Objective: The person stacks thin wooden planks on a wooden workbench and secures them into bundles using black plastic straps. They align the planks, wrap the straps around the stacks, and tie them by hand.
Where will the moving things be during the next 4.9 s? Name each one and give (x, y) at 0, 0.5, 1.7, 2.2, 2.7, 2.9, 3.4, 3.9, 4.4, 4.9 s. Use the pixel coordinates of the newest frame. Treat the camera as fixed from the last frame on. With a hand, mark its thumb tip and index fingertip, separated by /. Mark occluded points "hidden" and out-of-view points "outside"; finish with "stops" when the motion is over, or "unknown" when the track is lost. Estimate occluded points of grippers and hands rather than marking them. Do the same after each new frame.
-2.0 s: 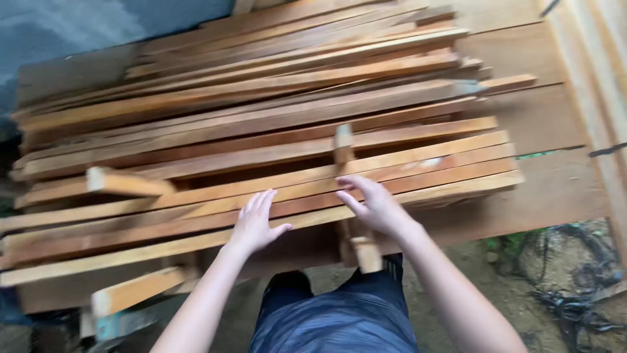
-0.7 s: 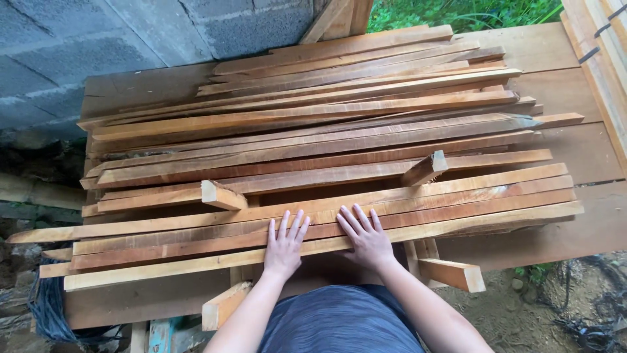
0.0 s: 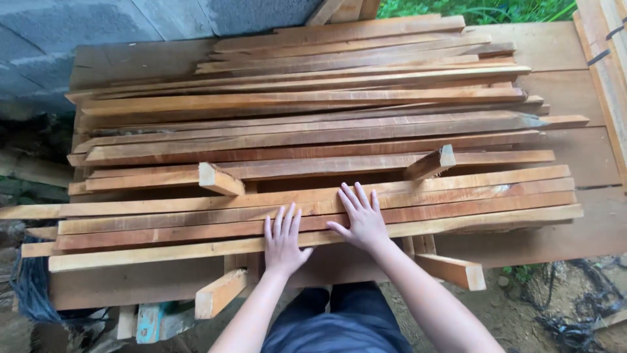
stack of thin wooden planks: (313, 222) (311, 222) (291, 224) (273, 237) (249, 230) (249, 229) (283, 228) (316, 232) (322, 230) (328, 232)
left hand: (309, 249)/(300, 210) (293, 226)/(301, 228) (292, 271)/(295, 271) (182, 249)/(193, 252) (174, 248)/(188, 251) (175, 248)/(190, 250) (272, 300)/(282, 300) (297, 239)/(299, 243) (302, 238)/(305, 243) (332, 234)/(325, 238)
right hand: (328, 228)/(340, 191) (318, 217)/(329, 194) (294, 210)/(290, 193) (188, 233)/(206, 208) (177, 232)/(201, 221) (170, 228)/(192, 207) (290, 222)/(283, 188) (318, 230)/(319, 212) (320, 230)/(321, 211) (310, 222)/(332, 215)

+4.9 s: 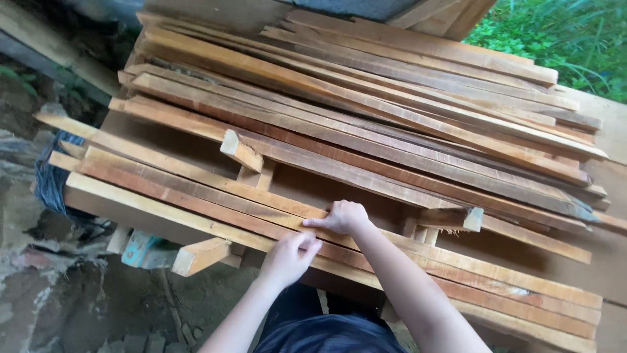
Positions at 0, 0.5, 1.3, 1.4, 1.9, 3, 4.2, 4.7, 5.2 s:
stack of thin wooden planks: (318, 240) (316, 241) (316, 247) (317, 246) (324, 244) (329, 249) (325, 245) (293, 241) (249, 218)
left hand: (320, 245)/(314, 245) (311, 217)/(308, 207) (323, 283)/(317, 228) (318, 288)/(319, 225) (312, 267)/(323, 224) (312, 271)/(329, 223) (312, 273)/(328, 230) (272, 228)/(275, 200) (136, 205)/(157, 207)
right hand: (305, 224)/(330, 223) (320, 222)/(334, 213) (316, 213)/(340, 232) (314, 210)/(338, 230) (326, 209)/(337, 221) (337, 257)/(350, 237) (331, 214)/(336, 230) (268, 213)/(270, 203) (170, 185)/(191, 168)

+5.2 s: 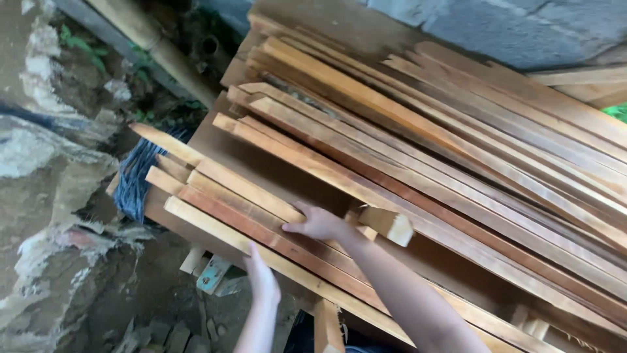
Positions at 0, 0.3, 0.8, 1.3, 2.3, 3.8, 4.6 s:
stack of thin wooden planks: (367, 284) (349, 273) (349, 279) (347, 279) (429, 320) (432, 310) (425, 314)
left hand: (248, 245)/(258, 242) (245, 249)/(264, 238) (231, 233)/(231, 237) (235, 235)/(237, 244) (454, 325)/(434, 290) (451, 320)/(431, 281) (451, 323)/(427, 282)
right hand: (286, 228)/(296, 203) (276, 225)/(287, 206) (273, 226)/(284, 218) (271, 229)/(284, 213) (461, 290)/(456, 295) (443, 281)/(437, 286) (431, 280)/(427, 289)

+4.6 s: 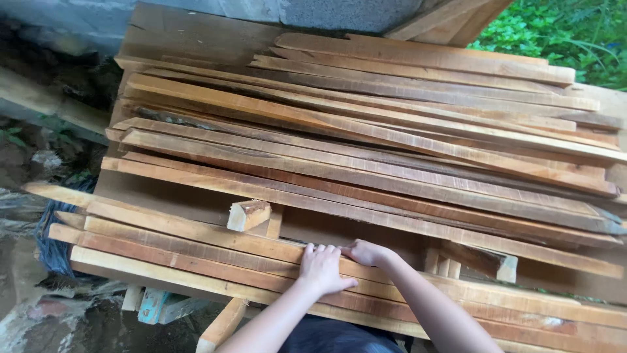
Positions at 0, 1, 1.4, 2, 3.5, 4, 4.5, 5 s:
stack of thin wooden planks: (338, 282) (346, 286) (340, 289) (272, 266) (247, 261) (252, 272) (249, 269) (253, 266)
left hand: (356, 283)/(334, 253) (335, 314)/(344, 257) (322, 325)/(320, 299) (156, 274)/(149, 285) (140, 269)/(150, 264) (134, 268)/(164, 268) (137, 266)/(172, 273) (169, 259)/(197, 273)
right hand: (340, 249)/(344, 258) (345, 273)/(353, 255) (329, 275)/(333, 256) (188, 239)/(216, 216) (174, 227)/(187, 214) (188, 233)/(215, 222) (191, 232)/(223, 220) (198, 232)/(215, 216)

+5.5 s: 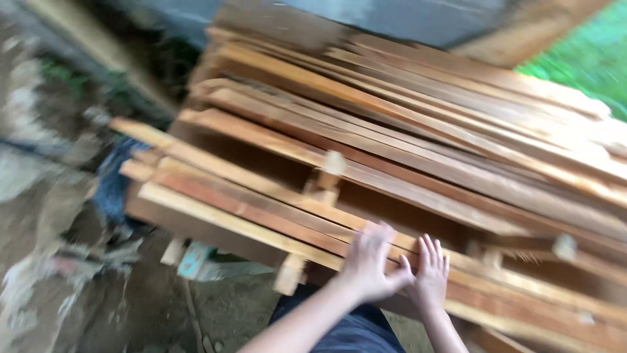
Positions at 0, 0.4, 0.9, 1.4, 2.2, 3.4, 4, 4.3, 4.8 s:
stack of thin wooden planks: (362, 253) (380, 262) (388, 257) (391, 264) (384, 253) (387, 247) (333, 238) stops
left hand: (407, 270)/(391, 231) (384, 240)/(372, 226) (395, 285)/(398, 238) (373, 284)/(398, 255) (390, 236)/(383, 225) (401, 226)/(393, 208) (252, 222)/(240, 241) (256, 217)/(266, 221) (258, 223)/(256, 225)
right hand: (400, 261)/(422, 239) (410, 249)/(421, 244) (415, 243)/(424, 241) (407, 247)/(418, 259) (409, 219)/(425, 243) (413, 223)/(413, 214) (262, 204)/(283, 189) (264, 202)/(286, 194) (264, 206)/(287, 192)

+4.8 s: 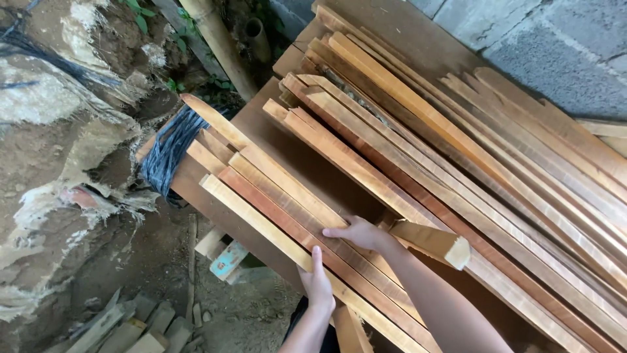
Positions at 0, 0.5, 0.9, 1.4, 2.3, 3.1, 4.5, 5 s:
stack of thin wooden planks: (387, 292) (390, 297) (377, 290) (352, 268) stops
bunch of black plastic straps: (171, 147) (171, 147) (171, 147) (171, 147) (185, 141) (180, 144) (181, 145) (163, 140)
left hand: (316, 252)/(308, 246) (317, 253)/(309, 248) (290, 251)/(294, 251) (183, 200)/(184, 192) (183, 188)/(186, 178) (185, 186)/(184, 180) (165, 176)/(165, 172) (167, 186)/(167, 185)
right hand: (327, 235)/(346, 219) (327, 236)/(342, 210) (320, 226)/(329, 202) (177, 201)/(186, 188) (196, 172)/(203, 172) (190, 164)/(195, 174) (197, 177)/(205, 179) (169, 166)/(185, 163)

